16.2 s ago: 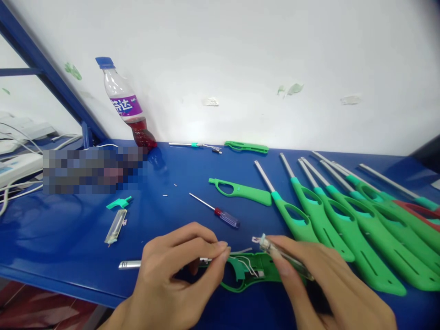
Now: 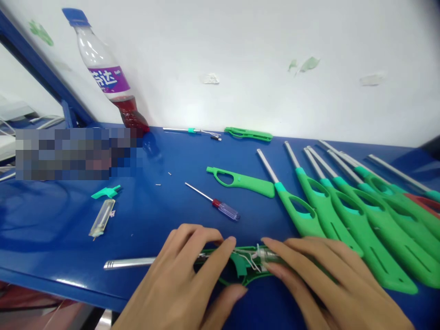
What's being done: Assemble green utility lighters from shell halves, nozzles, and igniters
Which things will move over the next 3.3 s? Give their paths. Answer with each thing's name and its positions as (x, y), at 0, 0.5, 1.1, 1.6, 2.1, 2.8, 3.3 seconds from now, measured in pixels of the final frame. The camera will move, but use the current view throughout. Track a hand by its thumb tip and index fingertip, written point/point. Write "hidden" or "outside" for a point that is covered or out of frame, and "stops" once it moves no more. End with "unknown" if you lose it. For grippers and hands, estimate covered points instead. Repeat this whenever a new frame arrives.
left hand: (235, 274)/(237, 244) (224, 264)/(236, 243) (222, 264)/(238, 253) (224, 265)/(244, 257) (224, 265)/(244, 260) (223, 275)/(252, 259) (219, 272)/(247, 267)
right hand: (282, 274)/(263, 249) (280, 270)/(266, 248) (281, 271)/(261, 249) (282, 267)/(260, 246) (302, 270)/(263, 250) (304, 273)/(265, 247) (296, 276)/(265, 246)

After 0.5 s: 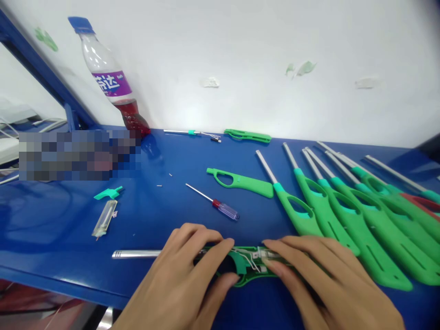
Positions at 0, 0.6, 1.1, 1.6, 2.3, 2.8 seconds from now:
left hand: (223, 263)/(235, 242) (221, 262)/(237, 252) (224, 263)/(243, 256) (224, 264)/(243, 258) (222, 273)/(251, 258) (219, 270)/(247, 265)
right hand: (278, 268)/(265, 247) (280, 269)/(260, 248) (280, 265)/(259, 245) (300, 268)/(261, 249) (302, 271)/(264, 246) (294, 274)/(264, 245)

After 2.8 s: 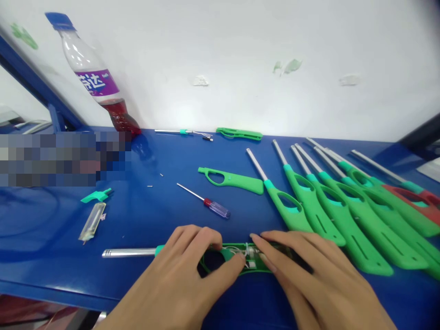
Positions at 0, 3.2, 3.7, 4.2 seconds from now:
open green lighter body with metal nozzle: (232, 258) hidden (224, 265) hidden
green shell cover half: (233, 181) hidden (247, 260) hidden

